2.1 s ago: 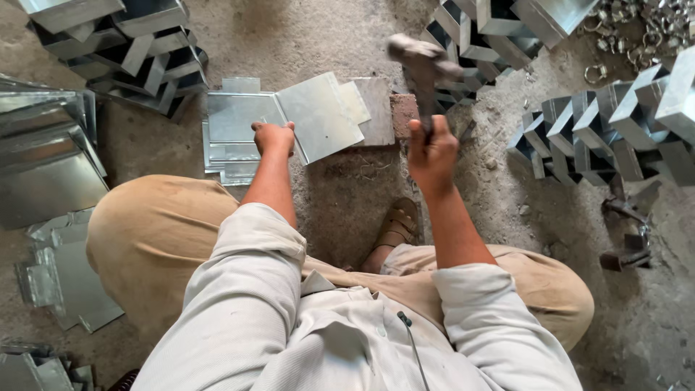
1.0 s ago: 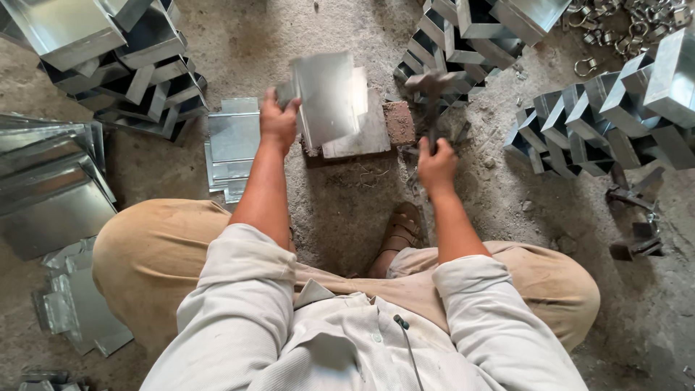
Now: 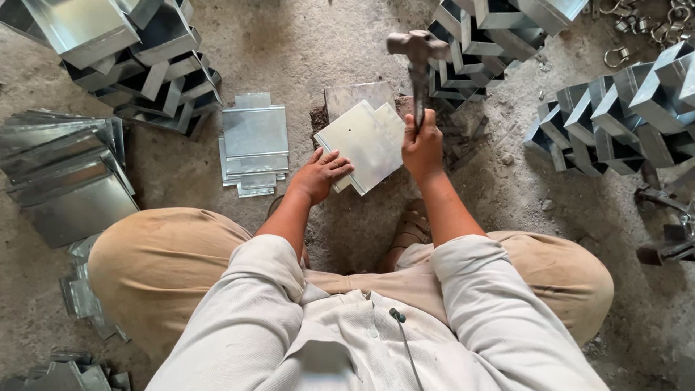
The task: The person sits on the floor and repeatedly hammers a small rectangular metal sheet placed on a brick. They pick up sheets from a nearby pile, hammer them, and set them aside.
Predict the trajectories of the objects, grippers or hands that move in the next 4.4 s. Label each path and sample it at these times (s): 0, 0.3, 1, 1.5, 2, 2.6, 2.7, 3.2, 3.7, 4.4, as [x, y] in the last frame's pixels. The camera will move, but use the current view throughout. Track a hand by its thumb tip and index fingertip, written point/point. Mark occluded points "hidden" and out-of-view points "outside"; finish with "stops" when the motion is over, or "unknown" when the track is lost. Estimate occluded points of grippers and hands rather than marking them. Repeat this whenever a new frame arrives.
metal hammer: [419, 72] [394, 111] [508, 87] [455, 96] [490, 99] [446, 153] [381, 145] [449, 150] [514, 94] [499, 144]
tabbed metal sheet with a small hole: [363, 146] [361, 142] [355, 121] [351, 129] [357, 138] [323, 127] [321, 123] [318, 123] [320, 121] [324, 122]
left hand: [327, 177]/[351, 164] [328, 173]/[350, 161] [382, 129]/[368, 101] [328, 144]/[297, 149] [329, 136]/[315, 133] [297, 129]/[278, 140] [294, 130]/[276, 140] [293, 128]/[270, 138] [294, 131]/[272, 136] [296, 132]/[276, 134]
right hand: [408, 117]/[416, 121] [400, 139]/[410, 136] [469, 125]/[469, 138] [438, 117]/[438, 127] [462, 117]/[456, 123] [420, 153]/[414, 151] [383, 158]/[388, 161] [413, 152]/[415, 141] [489, 127]/[469, 112] [474, 164]/[455, 136]

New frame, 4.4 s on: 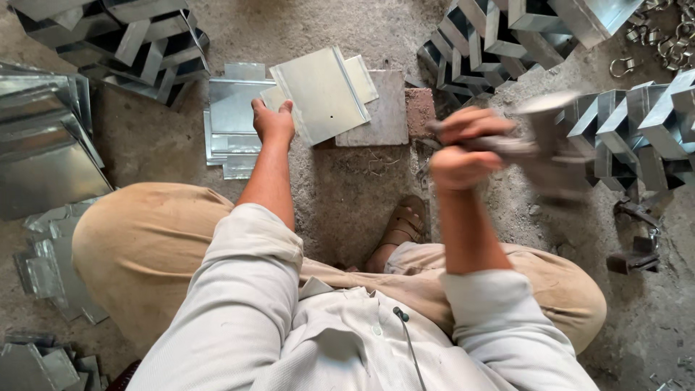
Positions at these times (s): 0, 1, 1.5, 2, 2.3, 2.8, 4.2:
metal hammer: [516, 149] [559, 80] [471, 65] [427, 85] [508, 148] [595, 103] [392, 127]
tabbed metal sheet with a small hole: [320, 96] [322, 95] [327, 99] [330, 96] [331, 101] [333, 98] [337, 100]
left hand: [289, 102]/[266, 101] [292, 103]/[269, 100] [295, 104]/[273, 100] [298, 104]/[274, 100] [298, 104]/[277, 100] [300, 101]/[279, 99] [315, 109]/[281, 100]
right hand: [489, 166]/[470, 133] [507, 111]/[488, 101] [446, 108]/[444, 121] [418, 118]/[419, 130] [445, 130]/[443, 124] [512, 116]/[502, 114] [406, 144]/[409, 150]

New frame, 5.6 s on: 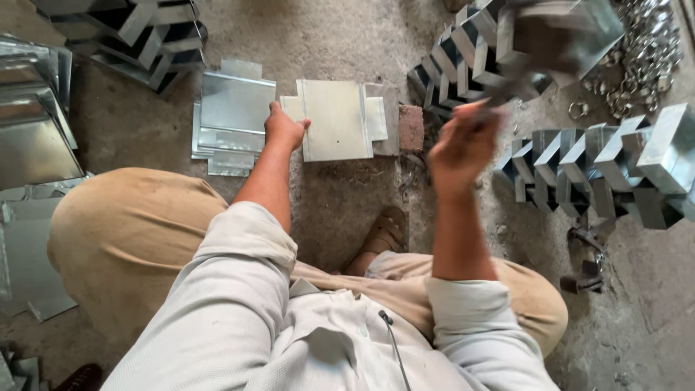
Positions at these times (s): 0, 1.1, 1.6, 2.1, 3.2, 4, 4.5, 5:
metal hammer: [510, 85] [431, 87] [385, 124] [384, 129] [528, 141] [380, 122] [500, 128] [466, 67]
tabbed metal sheet with a small hole: [333, 119] [336, 128] [330, 129] [334, 126] [335, 130] stops
right hand: [482, 121]/[467, 117] [426, 131]/[423, 133] [387, 147]/[394, 144] [393, 151]/[393, 150] [446, 129]/[457, 120] [392, 154]/[402, 138] [440, 118]/[435, 118] [424, 111]/[431, 110]

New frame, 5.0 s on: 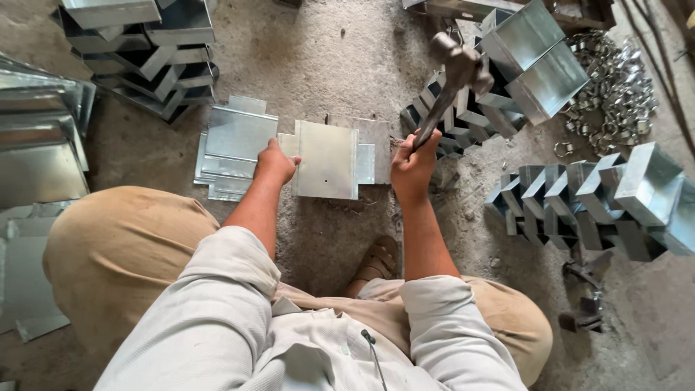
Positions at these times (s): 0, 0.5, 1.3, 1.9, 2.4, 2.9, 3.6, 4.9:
metal hammer: [445, 98] [396, 124] [507, 154] [568, 232] [463, 133] [418, 131] [461, 138] [426, 178]
tabbed metal sheet with a small hole: [327, 160] [328, 166] [336, 149] [312, 139] stops
left hand: [300, 159]/[276, 145] [305, 149]/[296, 152] [302, 164]/[280, 140] [293, 143]/[261, 142] [290, 145]/[255, 143] [293, 145]/[260, 143] [288, 145]/[258, 145] [290, 148]/[263, 148]
right hand: [410, 137]/[416, 135] [390, 164]/[392, 157] [499, 163]/[470, 172] [551, 249]/[528, 207] [450, 158]/[433, 156] [413, 155]/[402, 161] [450, 159]/[428, 156] [402, 176]/[394, 166]

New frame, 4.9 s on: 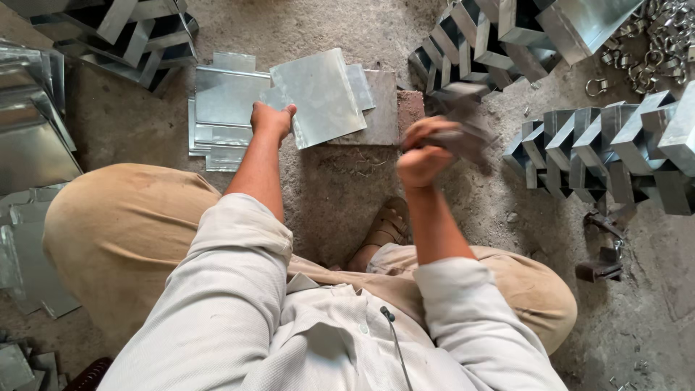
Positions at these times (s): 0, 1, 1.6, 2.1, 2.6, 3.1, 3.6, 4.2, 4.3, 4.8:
metal hammer: [447, 139] [522, 126] [535, 109] [506, 78] [423, 73] [390, 108] [378, 119] [387, 105] [429, 64] [388, 92]
tabbed metal sheet with a small hole: [316, 98] [324, 108] [325, 110] [326, 116] [323, 112] [326, 119] [328, 117] [323, 122] stops
left hand: [294, 108]/[265, 109] [299, 120]/[250, 93] [299, 122]/[254, 85] [298, 126]/[278, 88] [295, 123]/[276, 89] [300, 123]/[278, 90] [300, 123]/[280, 90] [295, 127]/[277, 93] stops
right hand: [420, 138]/[411, 126] [483, 141]/[459, 126] [503, 140]/[478, 121] [475, 105]/[458, 112] [418, 113]/[411, 125] [393, 127]/[396, 145] [380, 132]/[384, 147] [390, 122]/[388, 135] [422, 108]/[408, 122] [392, 115]/[388, 129]

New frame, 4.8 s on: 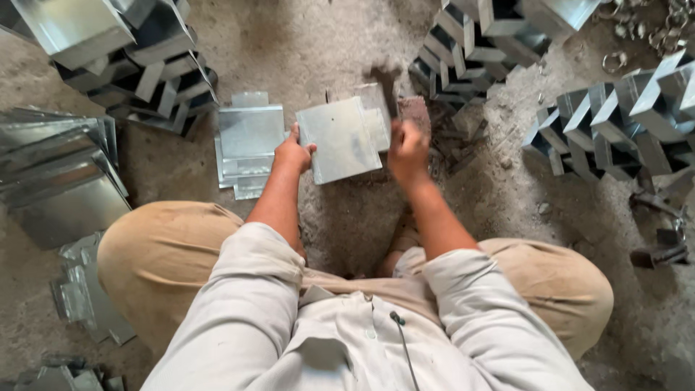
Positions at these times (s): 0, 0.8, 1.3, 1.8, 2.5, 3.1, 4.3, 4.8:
metal hammer: [390, 103] [475, 77] [442, 63] [414, 60] [395, 94] [401, 125] [403, 106] [403, 106]
tabbed metal sheet with a small hole: [339, 140] [337, 144] [337, 141] [335, 142] [336, 144] [318, 135] [140, 261] [140, 261]
left hand: [313, 148]/[293, 121] [313, 151]/[295, 126] [313, 148]/[295, 123] [311, 149]/[293, 124] [313, 149]/[293, 124] [281, 125]/[282, 131] [241, 258]/[245, 265] [264, 194]/[249, 201]
right hand: [396, 123]/[397, 137] [442, 105]/[430, 112] [423, 102]/[418, 111] [407, 103]/[410, 117] [390, 122]/[397, 125] [394, 148]/[409, 153] [417, 127]/[427, 133] [442, 126]/[445, 126]

